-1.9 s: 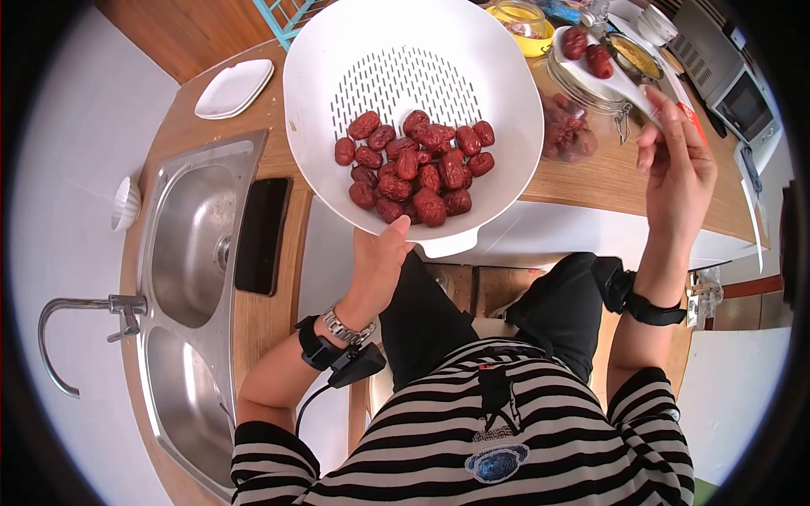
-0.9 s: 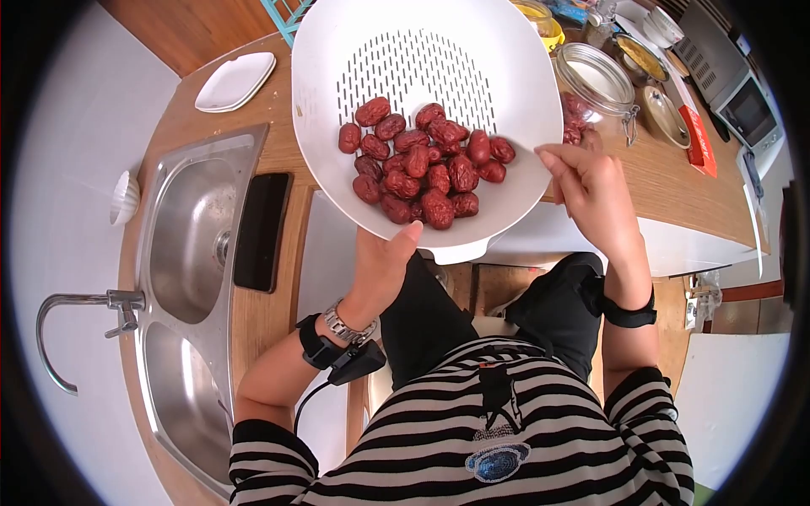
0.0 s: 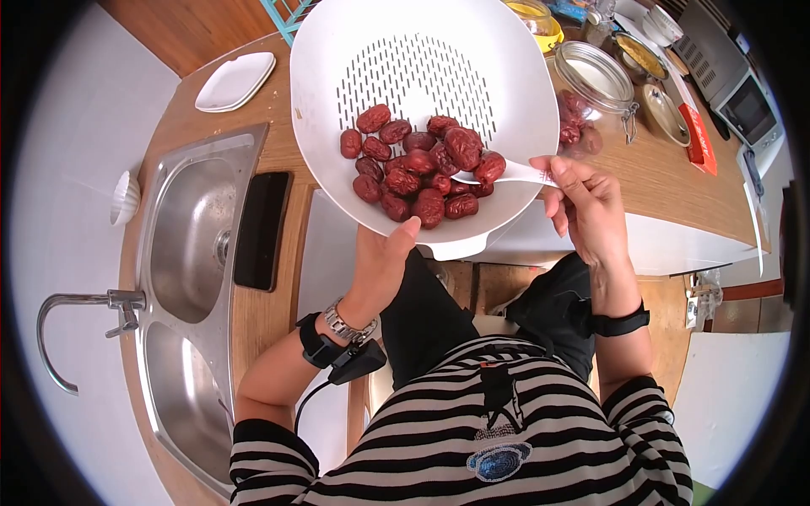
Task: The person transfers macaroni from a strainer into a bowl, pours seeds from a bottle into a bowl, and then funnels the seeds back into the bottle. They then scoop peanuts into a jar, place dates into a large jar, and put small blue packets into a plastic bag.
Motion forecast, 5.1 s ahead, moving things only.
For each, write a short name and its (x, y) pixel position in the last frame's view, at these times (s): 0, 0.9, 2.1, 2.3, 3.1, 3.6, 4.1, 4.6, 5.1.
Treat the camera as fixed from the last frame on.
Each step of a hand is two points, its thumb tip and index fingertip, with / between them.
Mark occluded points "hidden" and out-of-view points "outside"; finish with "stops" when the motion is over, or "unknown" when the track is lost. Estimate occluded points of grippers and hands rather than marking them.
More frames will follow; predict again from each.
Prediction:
white plastic colander: (424, 114) hidden (431, 116) (431, 116) (431, 116) (432, 115) (440, 121) stops
white soup spoon: (501, 171) (631, 92) (513, 174) (508, 193) (517, 161) (603, 97) (614, 86) (629, 84) (544, 121)
pile of red dates: (416, 167) hidden (422, 168) (423, 169) (421, 172) (427, 171) (439, 174) stops
right hand: (559, 159)/(534, 167) (683, 108)/(661, 99) (544, 182)/(537, 177) (547, 182)/(528, 189) (588, 154)/(559, 156) (665, 114)/(640, 103) (676, 104)/(652, 92) (660, 107)/(651, 92) (582, 157)/(578, 135)

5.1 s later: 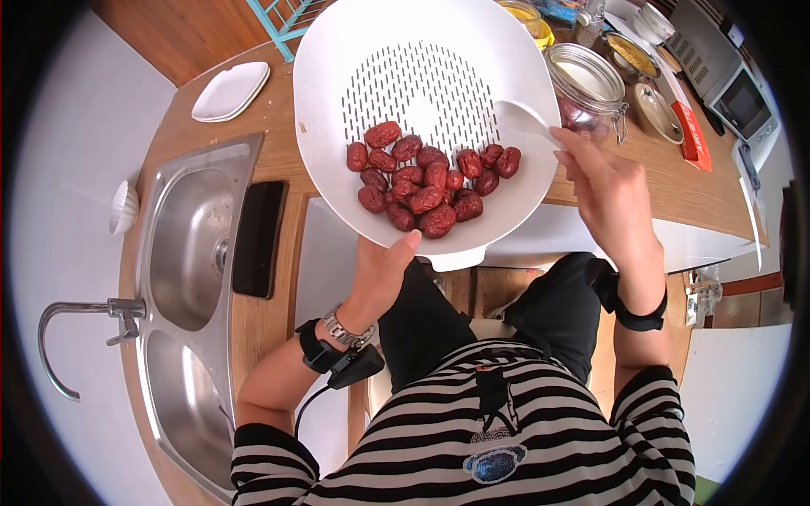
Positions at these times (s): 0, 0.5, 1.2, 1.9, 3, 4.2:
white soup spoon: (530, 123) (513, 184) (557, 103) (530, 125) (481, 186) (519, 134)
right hand: (569, 158)/(565, 136) (543, 182)/(531, 182) (636, 127)/(609, 114) (576, 147)/(568, 130) (546, 178)/(520, 182) (558, 156)/(550, 137)

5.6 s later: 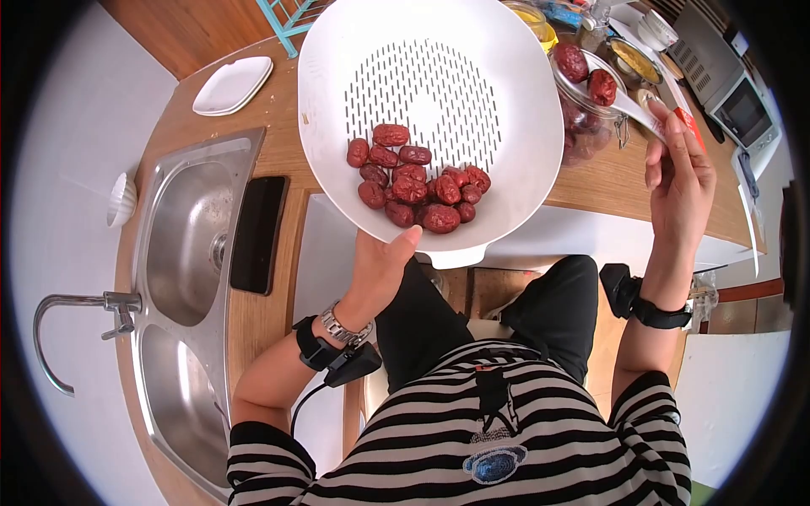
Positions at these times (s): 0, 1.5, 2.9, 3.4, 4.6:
white soup spoon: (616, 97) (493, 191) (525, 145) (503, 185) (634, 75)
right hand: (672, 122)/(649, 105) (545, 189)/(524, 190) (589, 146)/(566, 144) (541, 188)/(534, 183) (661, 100)/(654, 86)

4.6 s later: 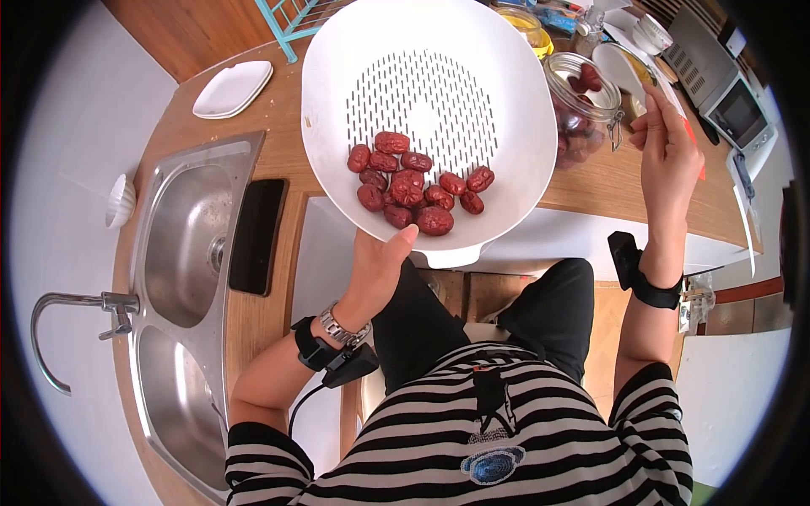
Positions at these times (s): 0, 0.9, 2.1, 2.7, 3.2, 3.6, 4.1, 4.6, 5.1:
white soup spoon: (625, 78) (493, 197) (501, 177) (610, 83) (518, 159) (496, 197) (495, 179) (613, 91) (544, 132)
right hand: (652, 102)/(645, 89) (530, 198)/(522, 198) (578, 165)/(551, 170) (641, 106)/(633, 89) (550, 176)/(546, 169) (529, 198)/(515, 197) (567, 171)/(540, 174) (657, 114)/(642, 100) (591, 151)/(580, 137)

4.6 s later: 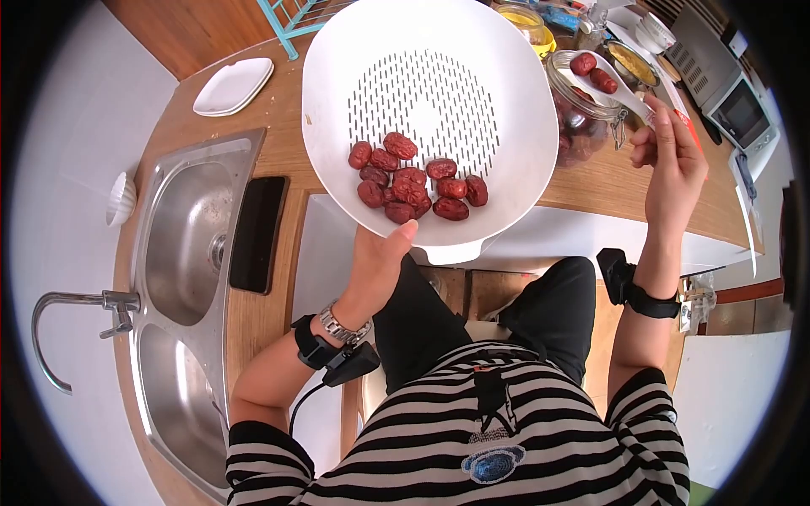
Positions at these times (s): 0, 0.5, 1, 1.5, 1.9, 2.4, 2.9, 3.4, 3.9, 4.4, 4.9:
white soup spoon: (616, 90) (546, 131) (495, 197) (479, 209) (475, 212) (467, 211) (462, 215) (456, 222) (475, 192) (610, 79) (580, 87)
left hand: (408, 220)/(402, 191) (411, 224)/(402, 192) (413, 227)/(407, 197) (420, 232)/(405, 195) (423, 234)/(407, 193) (418, 233)/(407, 197) (422, 231)/(409, 194) (421, 229)/(408, 194) (412, 222)/(403, 188) unknown
right hand: (661, 114)/(646, 99) (594, 150)/(583, 135) (532, 194)/(518, 196) (515, 215)/(499, 216) (528, 207)/(503, 212) (527, 207)/(501, 212) (525, 213)/(499, 219) (518, 221)/(493, 227) (547, 186)/(518, 190) (666, 105)/(643, 90) (622, 131)/(612, 109)

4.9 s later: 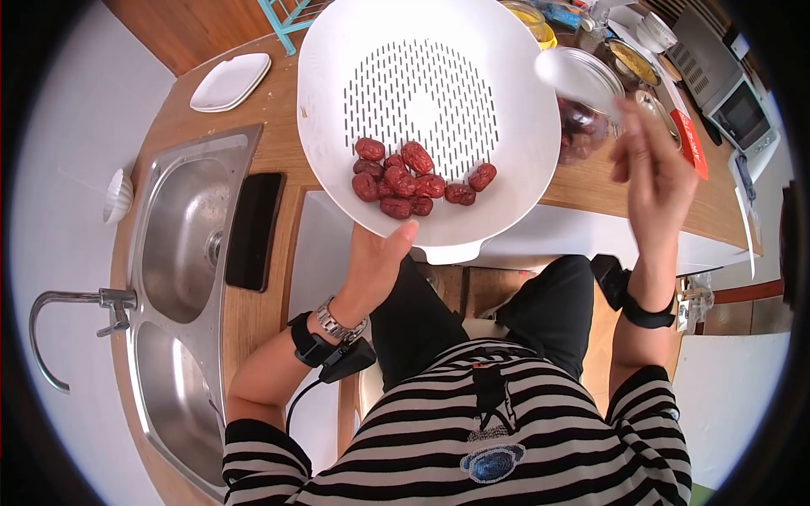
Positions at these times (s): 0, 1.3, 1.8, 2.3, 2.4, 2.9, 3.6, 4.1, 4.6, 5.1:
white soup spoon: (582, 83) (466, 209) (474, 196) (613, 76) (617, 77) (518, 153) (463, 204) (553, 119) (635, 72) (512, 165)
right hand: (625, 129)/(614, 107) (525, 207)/(503, 211) (554, 176)/(524, 183) (661, 97)/(642, 82) (649, 100)/(638, 83) (551, 168)/(546, 157) (527, 193)/(500, 200) (639, 135)/(612, 123) (664, 110)/(657, 90) (551, 169)/(541, 158)

